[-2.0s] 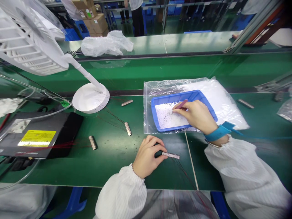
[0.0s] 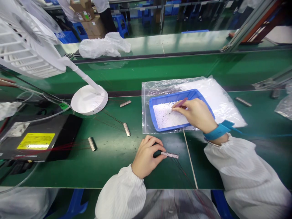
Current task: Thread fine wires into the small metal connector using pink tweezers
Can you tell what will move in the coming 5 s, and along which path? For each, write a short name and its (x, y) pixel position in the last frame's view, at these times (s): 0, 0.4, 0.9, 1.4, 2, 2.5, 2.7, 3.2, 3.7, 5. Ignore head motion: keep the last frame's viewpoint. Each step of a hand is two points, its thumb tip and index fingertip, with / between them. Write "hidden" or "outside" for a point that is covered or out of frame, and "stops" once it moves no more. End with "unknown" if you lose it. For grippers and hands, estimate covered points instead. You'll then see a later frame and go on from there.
pink tweezers: (179, 105) (197, 142) (187, 153) (188, 153) (185, 153) (183, 155) (180, 156) (185, 155) (184, 154) (178, 106)
right hand: (174, 108)/(173, 109) (184, 144)/(179, 142) (177, 155)/(173, 153) (179, 155)/(175, 152) (176, 155)/(173, 154) (175, 156)/(171, 156) (173, 155)/(170, 157) (177, 156)/(174, 155) (176, 154)/(174, 155) (171, 109)/(171, 110)

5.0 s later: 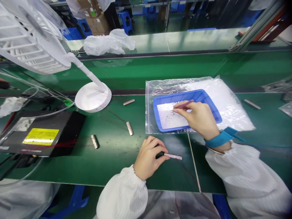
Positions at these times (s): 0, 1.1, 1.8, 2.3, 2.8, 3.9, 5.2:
pink tweezers: (182, 106) (178, 105) (194, 154) (192, 155) stops
right hand: (175, 109)/(175, 109) (172, 108)/(172, 110) (184, 155)/(180, 154) (183, 156)/(179, 153) (182, 155)/(179, 154) stops

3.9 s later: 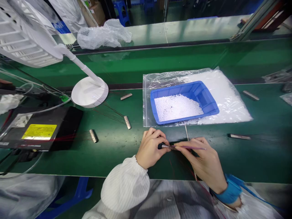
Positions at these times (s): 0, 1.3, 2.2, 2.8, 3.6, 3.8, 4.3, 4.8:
pink tweezers: (188, 147) (186, 147) (185, 96) (177, 96) (195, 141) (190, 145) stops
right hand: (179, 147)/(176, 147) (178, 148)/(176, 148) (176, 100)/(176, 101) (172, 100)/(172, 100) (185, 143)/(182, 141) (181, 146)/(177, 145) stops

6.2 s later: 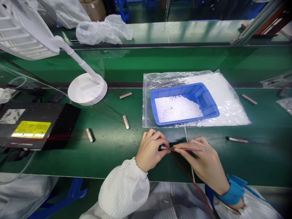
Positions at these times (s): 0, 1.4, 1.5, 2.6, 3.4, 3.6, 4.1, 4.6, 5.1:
pink tweezers: (188, 150) (176, 101) (176, 101) (211, 138) (191, 149) (195, 149) (192, 149) (190, 149) (183, 150)
right hand: (178, 150)/(176, 149) (170, 105)/(170, 107) (169, 105)/(170, 107) (192, 140)/(189, 137) (180, 150)/(177, 146) (183, 150)/(180, 146) (181, 149)/(179, 147) (179, 150)/(177, 148) (177, 149)/(174, 150)

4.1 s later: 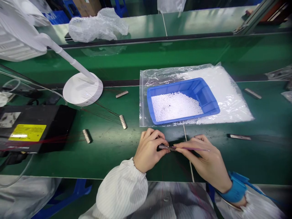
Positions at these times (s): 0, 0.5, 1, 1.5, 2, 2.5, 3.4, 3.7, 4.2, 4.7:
pink tweezers: (190, 148) (188, 149) (181, 150) (216, 131) (176, 102) (171, 102) (198, 144) (191, 148) stops
right hand: (178, 149)/(176, 147) (177, 150)/(174, 148) (174, 149)/(171, 150) (194, 132)/(193, 127) (167, 106)/(167, 107) (164, 106)/(164, 107) (187, 145)/(182, 142) (181, 148)/(176, 145) stops

